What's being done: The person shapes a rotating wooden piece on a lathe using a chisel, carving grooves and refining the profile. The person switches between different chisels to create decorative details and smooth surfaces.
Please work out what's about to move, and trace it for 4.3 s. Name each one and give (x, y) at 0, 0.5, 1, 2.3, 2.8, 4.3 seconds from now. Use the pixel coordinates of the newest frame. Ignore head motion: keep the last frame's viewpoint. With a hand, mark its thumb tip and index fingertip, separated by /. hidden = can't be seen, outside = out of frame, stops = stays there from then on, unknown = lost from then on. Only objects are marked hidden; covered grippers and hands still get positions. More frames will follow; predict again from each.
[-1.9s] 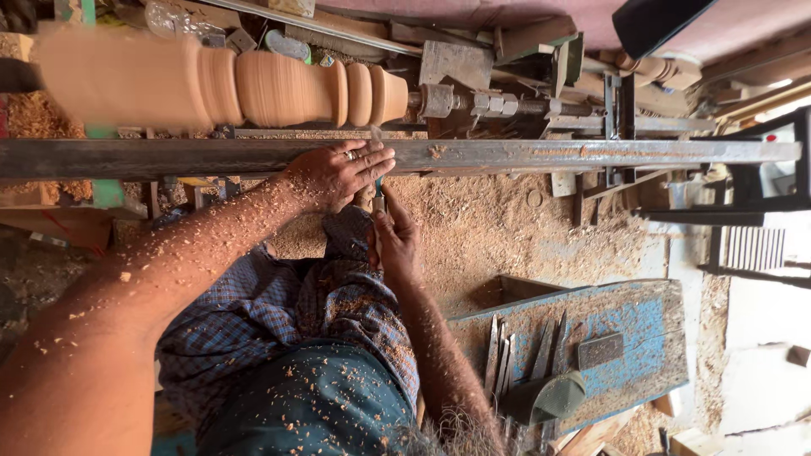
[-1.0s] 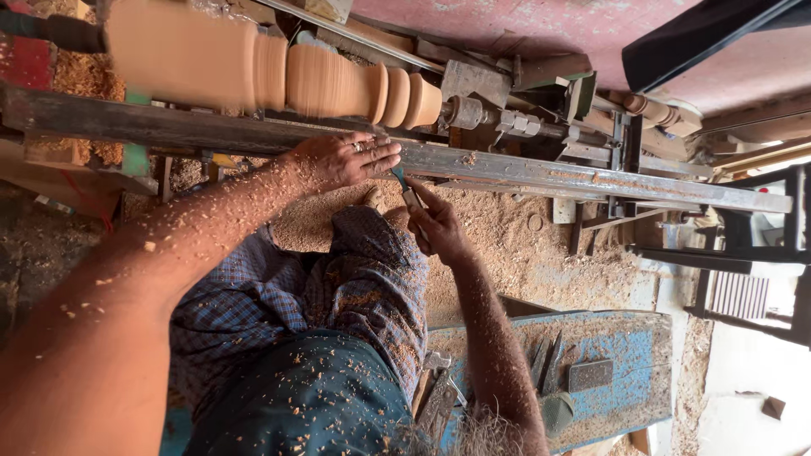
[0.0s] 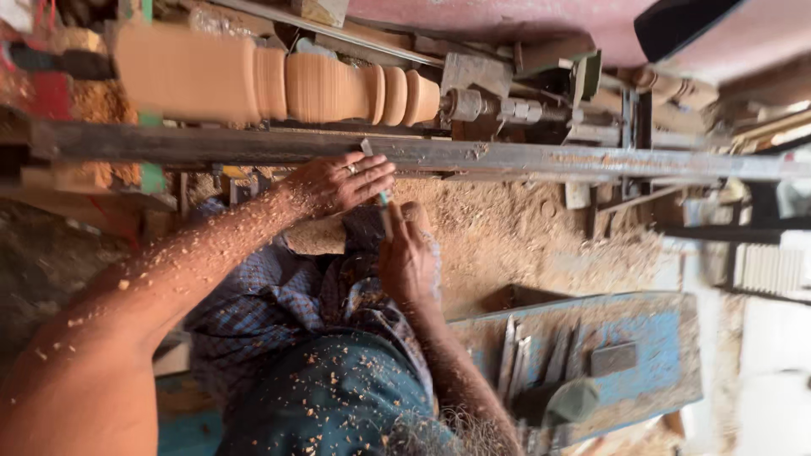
chisel with teal band and wooden handle: (383, 199) (363, 201) (360, 200) (396, 191) (405, 186) (365, 193)
left hand: (365, 187)/(390, 175) (360, 182)/(390, 170) (364, 182)/(390, 166) (354, 167)/(393, 156) (359, 170)/(394, 156) (372, 173)/(380, 160)
right hand: (385, 227)/(395, 195) (355, 217)/(370, 194) (351, 213)/(369, 191) (398, 208)/(397, 184) (412, 202)/(406, 179) (354, 208)/(372, 185)

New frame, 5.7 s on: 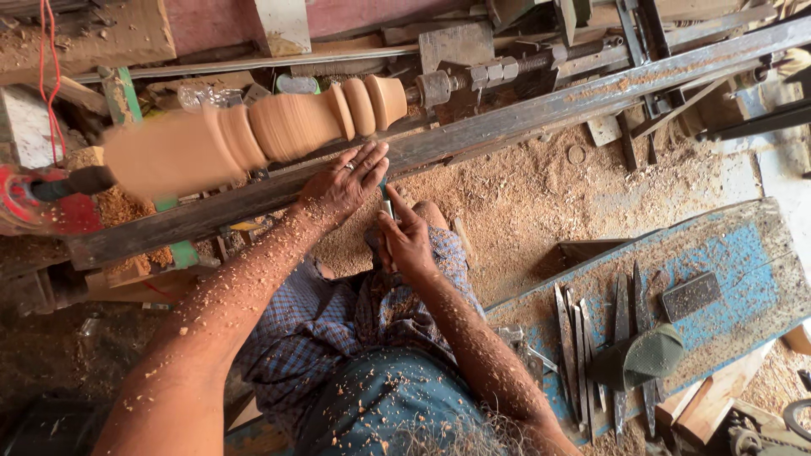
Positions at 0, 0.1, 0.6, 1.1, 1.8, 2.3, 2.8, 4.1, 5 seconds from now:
chisel with teal band and wooden handle: (385, 194) (390, 194) (404, 186) (420, 191) (418, 183) (408, 189) (396, 197) (413, 227) (373, 203)
left hand: (368, 180)/(383, 157) (367, 182)/(384, 156) (369, 181)/(390, 153) (390, 196)/(417, 174) (387, 187)/(399, 161) (382, 183)/(394, 160) (378, 180)/(392, 161) (360, 148)/(339, 115) (371, 197)/(386, 167)
right hand: (381, 217)/(388, 187) (387, 216)/(390, 187) (409, 205)/(404, 177) (437, 192)/(421, 203) (433, 201)/(424, 175) (422, 210)/(417, 186) (400, 224)/(402, 196) (422, 250)/(427, 217) (359, 219)/(379, 191)

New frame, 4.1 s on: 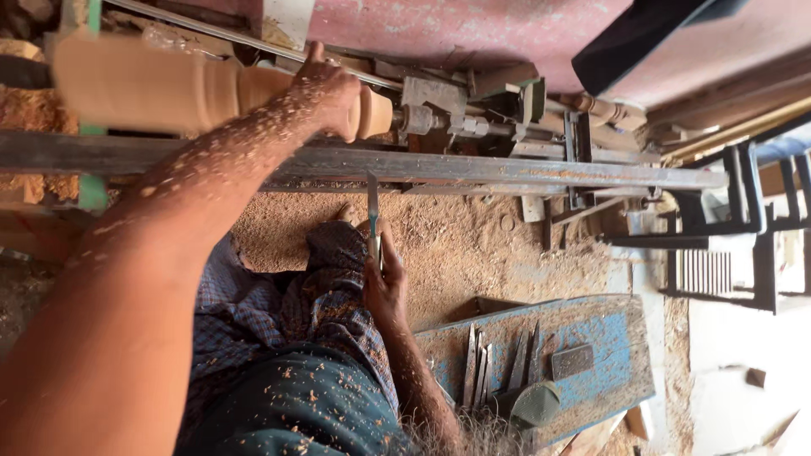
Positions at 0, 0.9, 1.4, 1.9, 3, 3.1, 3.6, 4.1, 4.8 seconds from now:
chisel with teal band and wooden handle: (374, 228) (339, 194) (339, 198) (363, 195) (278, 197) (279, 196) (270, 196) stops
left hand: (341, 139)/(331, 101) (339, 188)/(362, 165) (342, 180)/(364, 165) (347, 176)/(374, 165) (279, 178)/(302, 156) (281, 177)/(303, 156) (275, 177)/(293, 156) (280, 177)/(298, 154) (279, 174)/(300, 152)
right hand: (375, 253)/(390, 222) (321, 205)/(348, 185) (326, 207)/(350, 186) (354, 217)/(366, 188) (262, 207)/(287, 181) (262, 204)/(287, 178) (255, 208)/(281, 183) stops

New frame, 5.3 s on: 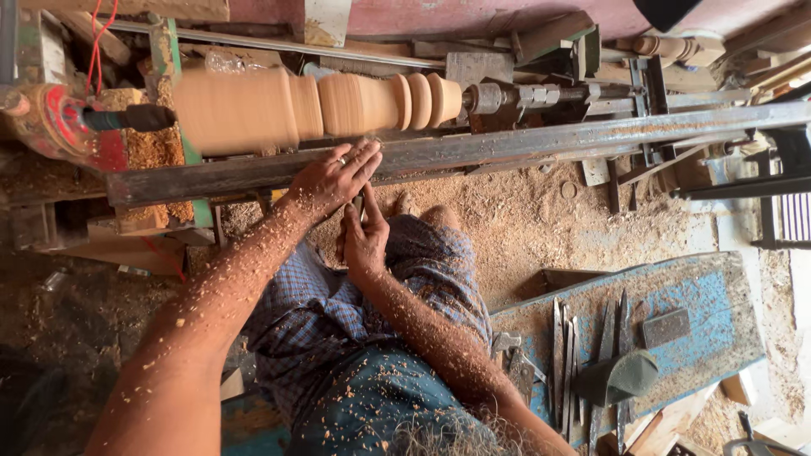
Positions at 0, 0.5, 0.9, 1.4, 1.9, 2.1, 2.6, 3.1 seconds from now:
chisel with teal band and wooden handle: (359, 198) (365, 197) (388, 185) (377, 183) (354, 181) (349, 177) (338, 185) (502, 226)
left hand: (359, 172)/(373, 154) (357, 176)/(380, 159) (366, 182)/(379, 154) (359, 175)/(371, 153) (342, 179)/(346, 149) (337, 177)/(341, 146) (321, 181)/(329, 152) (310, 272)/(303, 260)
right hand: (348, 206)/(364, 180) (358, 210)/(364, 190) (397, 206)/(393, 179) (389, 199)/(383, 172) (358, 196)/(358, 168) (357, 196)/(354, 167) (346, 197)/(342, 169) (503, 250)/(512, 256)

